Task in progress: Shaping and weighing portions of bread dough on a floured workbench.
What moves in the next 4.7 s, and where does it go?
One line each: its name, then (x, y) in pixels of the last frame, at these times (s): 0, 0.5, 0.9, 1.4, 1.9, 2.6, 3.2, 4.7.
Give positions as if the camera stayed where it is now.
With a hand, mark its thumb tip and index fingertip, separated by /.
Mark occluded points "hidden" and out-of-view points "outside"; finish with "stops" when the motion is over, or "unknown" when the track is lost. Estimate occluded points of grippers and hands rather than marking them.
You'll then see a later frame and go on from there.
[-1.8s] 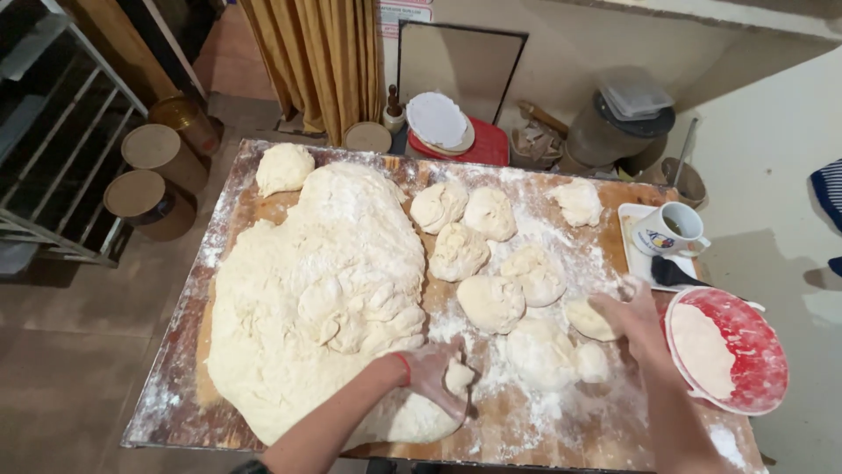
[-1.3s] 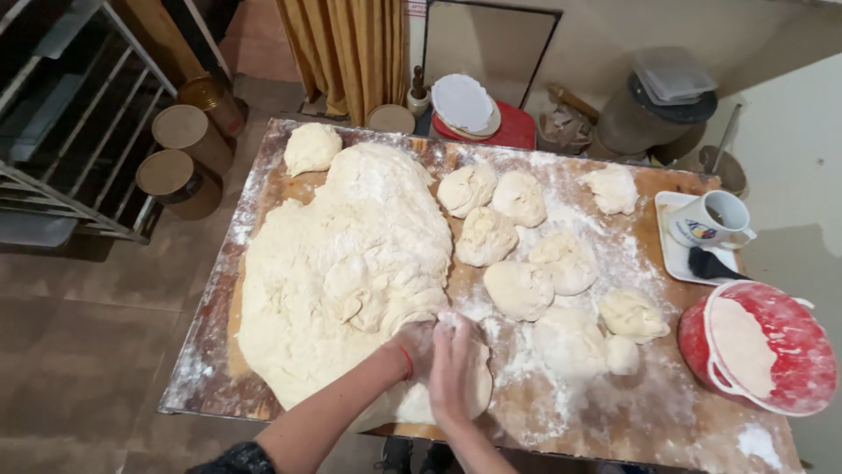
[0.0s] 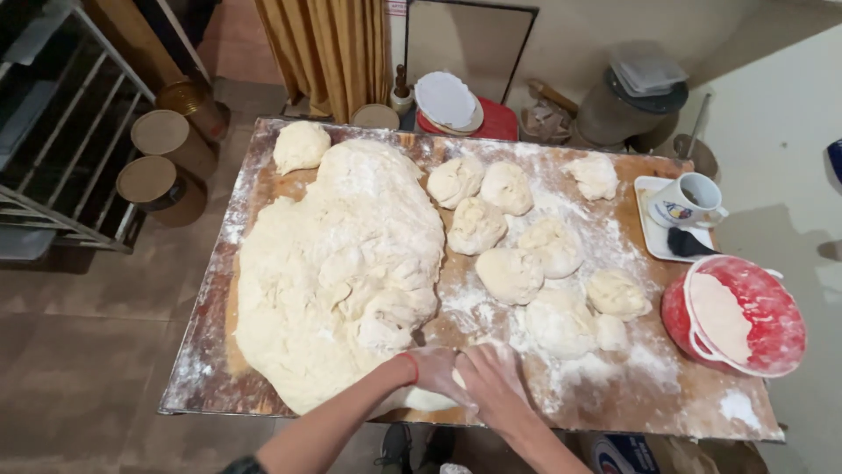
dough portion: (487, 366) (513, 370) (512, 363) (512, 363) (512, 363) (512, 363) (512, 363) hidden
dough portion: (551, 246) (551, 246) (551, 246) (556, 248) (591, 228) (599, 226) stops
dough portion: (509, 275) (509, 275) (509, 275) (509, 275) (509, 275) (552, 241) (561, 240) (561, 240)
dough portion: (476, 225) (476, 225) (476, 225) (476, 225) (476, 225) (476, 225) (515, 259) (524, 272)
dough portion: (455, 182) (455, 182) (455, 182) (455, 182) (455, 182) (455, 182) (455, 182) (517, 198)
left hand: (470, 408)/(459, 375) (435, 343)/(433, 354) (455, 394)/(460, 358) (454, 383)/(452, 360) (445, 380)/(441, 369) (426, 373)/(423, 355) (387, 342)/(392, 325) (338, 211)/(331, 198)
right hand: (468, 394)/(461, 369) (520, 390)/(524, 358) (535, 382)/(534, 348) (570, 273)/(567, 218) (593, 236)/(594, 208) (553, 257)/(551, 217) (518, 265)/(513, 230) (536, 206)/(523, 181)

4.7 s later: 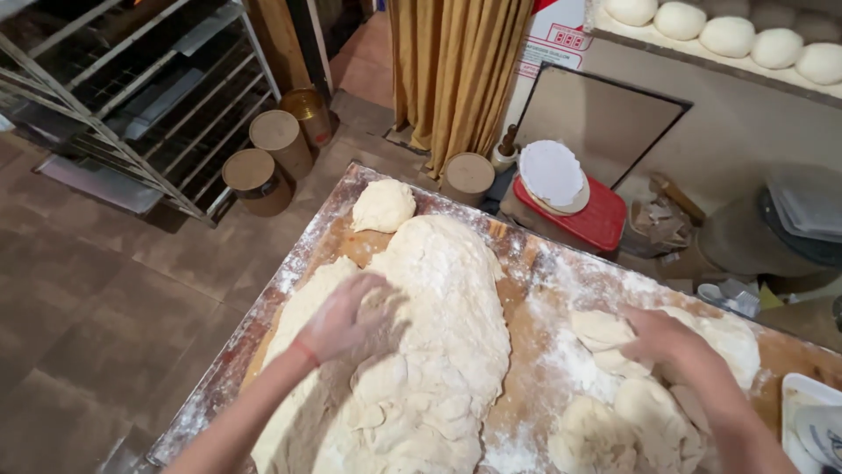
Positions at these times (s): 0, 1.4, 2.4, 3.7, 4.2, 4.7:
large dough mass: (401, 355) (415, 345) (395, 355) (390, 365) stops
left hand: (389, 309)/(387, 286) (445, 236)/(428, 226) (500, 314)/(491, 279) (467, 342)/(467, 286) (488, 332)/(463, 266) (492, 339)/(483, 322)
right hand: (629, 352)/(619, 312) (509, 270)/(493, 246) (541, 319)/(546, 301) (508, 279)/(502, 273) (512, 292)/(504, 297) (462, 287)/(456, 273)

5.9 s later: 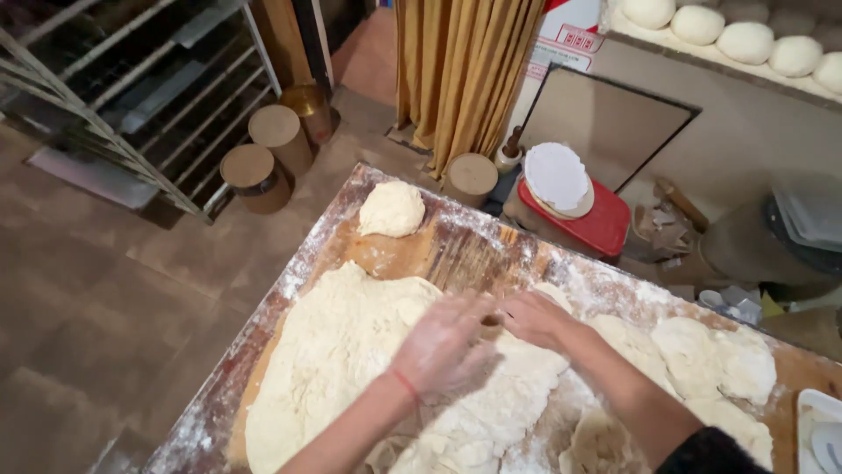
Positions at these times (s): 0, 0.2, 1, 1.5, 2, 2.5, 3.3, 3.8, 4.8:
large dough mass: (382, 375) (384, 377) (383, 374) (383, 373) (383, 371) (379, 372) (384, 411) (370, 392) (381, 384)
dough portion: (546, 303) (553, 327) (546, 303) (582, 288) (534, 275) stops
dough portion: hidden hidden hidden hidden hidden hidden (531, 372) (547, 374) (563, 341)
left hand: (497, 349)/(489, 299) (546, 362)/(511, 299) (509, 371)/(517, 309) (564, 356)/(552, 340) (562, 400)/(613, 349) (529, 396)/(511, 342) (422, 412)/(421, 335) (549, 428)/(513, 372) outside/(526, 445)
right hand: (503, 316)/(493, 313) (542, 296)/(547, 301) (549, 364)/(499, 304) (561, 333)/(552, 316) (540, 274)/(550, 201) (519, 307)/(514, 284) (548, 418)/(532, 350) (542, 414)/(523, 382) (515, 362)/(501, 345)

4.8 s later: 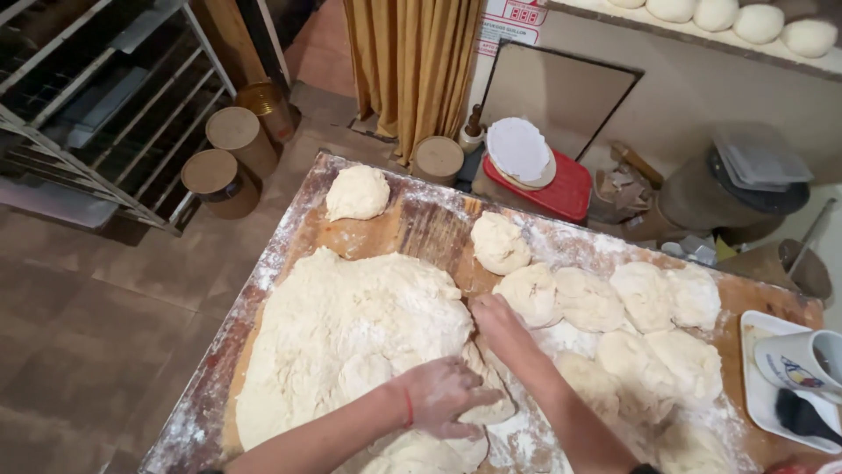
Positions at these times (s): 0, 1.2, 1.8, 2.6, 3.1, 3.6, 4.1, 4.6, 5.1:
large dough mass: (362, 358) (365, 354) (361, 360) (349, 384) (340, 365) (342, 370) (342, 370) (344, 363) (348, 359)
dough portion: hidden hidden hidden (493, 359) (484, 360) (494, 333) (500, 347) (446, 198) (440, 231)
left hand: (475, 437)/(501, 393) (495, 391)/(509, 325) (424, 365)/(431, 339) (344, 387)/(327, 321) (471, 424)/(450, 350) (463, 453)/(478, 437) outside/(486, 441) (471, 439)/(493, 418) (474, 462)/(493, 407)
right hand: (487, 322)/(473, 308) (502, 346)/(509, 322) (432, 320)/(429, 318) (497, 405)/(467, 352) (462, 392)/(446, 385) (494, 311)/(496, 317) (498, 366)/(489, 338) (446, 210)/(465, 159) (749, 371)/(761, 358)

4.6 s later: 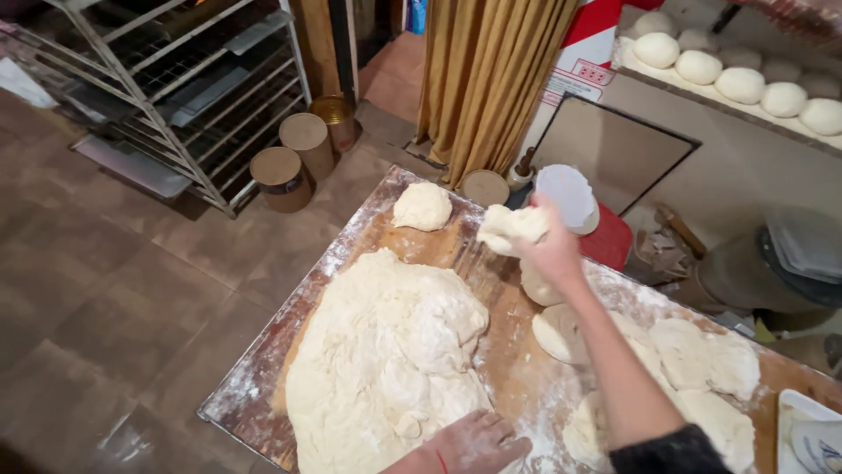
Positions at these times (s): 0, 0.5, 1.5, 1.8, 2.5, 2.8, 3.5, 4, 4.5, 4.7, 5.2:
dough portion: (510, 229) (497, 260) stops
left hand: (502, 457)/(526, 442) outside/(528, 431) (476, 450)/(496, 403) (475, 448)/(491, 406) (463, 438)/(476, 406) (451, 430)/(466, 406) (431, 401)/(438, 388) (436, 403)/(443, 380) (509, 464)/(527, 382) (498, 450)/(501, 386) (437, 429)/(438, 418)
right hand: (514, 239)/(538, 197) (791, 449)/(805, 439) outside (749, 430)/(733, 413) (789, 403)/(789, 387) (640, 259)/(639, 248) (446, 115)/(437, 107) (509, 250)/(506, 237) (535, 374)/(521, 353) (528, 349)/(531, 326) (447, 399)/(449, 388)

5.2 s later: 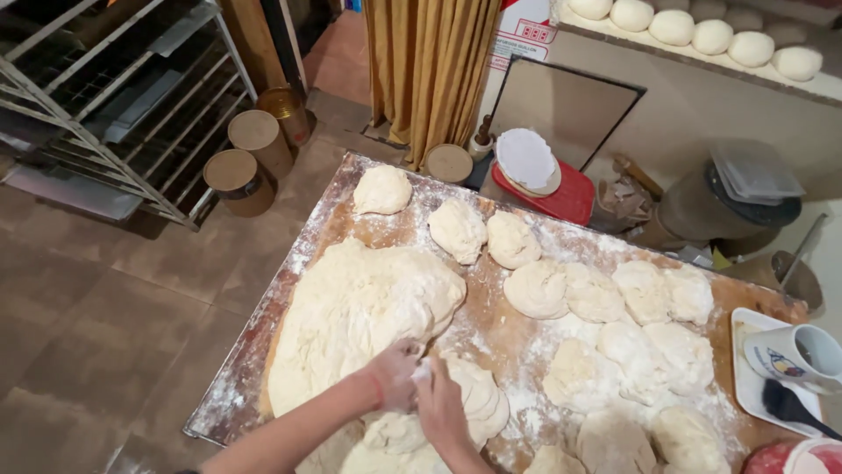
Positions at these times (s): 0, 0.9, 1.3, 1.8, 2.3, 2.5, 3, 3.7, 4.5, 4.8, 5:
dough portion: hidden (484, 359) (486, 355) (508, 349) (517, 344) stops
dough portion: hidden hidden hidden hidden hidden hidden (464, 411) (495, 416) (528, 421) (530, 427) (530, 427)
left hand: (420, 398)/(420, 388) (409, 382)/(405, 315) (465, 424)/(449, 343) (494, 408)/(498, 396) (495, 444)/(491, 356) (463, 443)/(454, 347) (409, 427)/(405, 417) (418, 424)/(435, 343) outside/(483, 403) (452, 465)/(453, 392) (461, 448)/(453, 382)
right hand: (423, 369)/(424, 359) (460, 395)/(449, 367) (478, 383)/(449, 354) (509, 376)/(498, 354) (513, 347)/(528, 290) (481, 348)/(481, 323) (411, 397)/(416, 386) (460, 438)/(444, 404) (540, 413)/(567, 369) outside outside

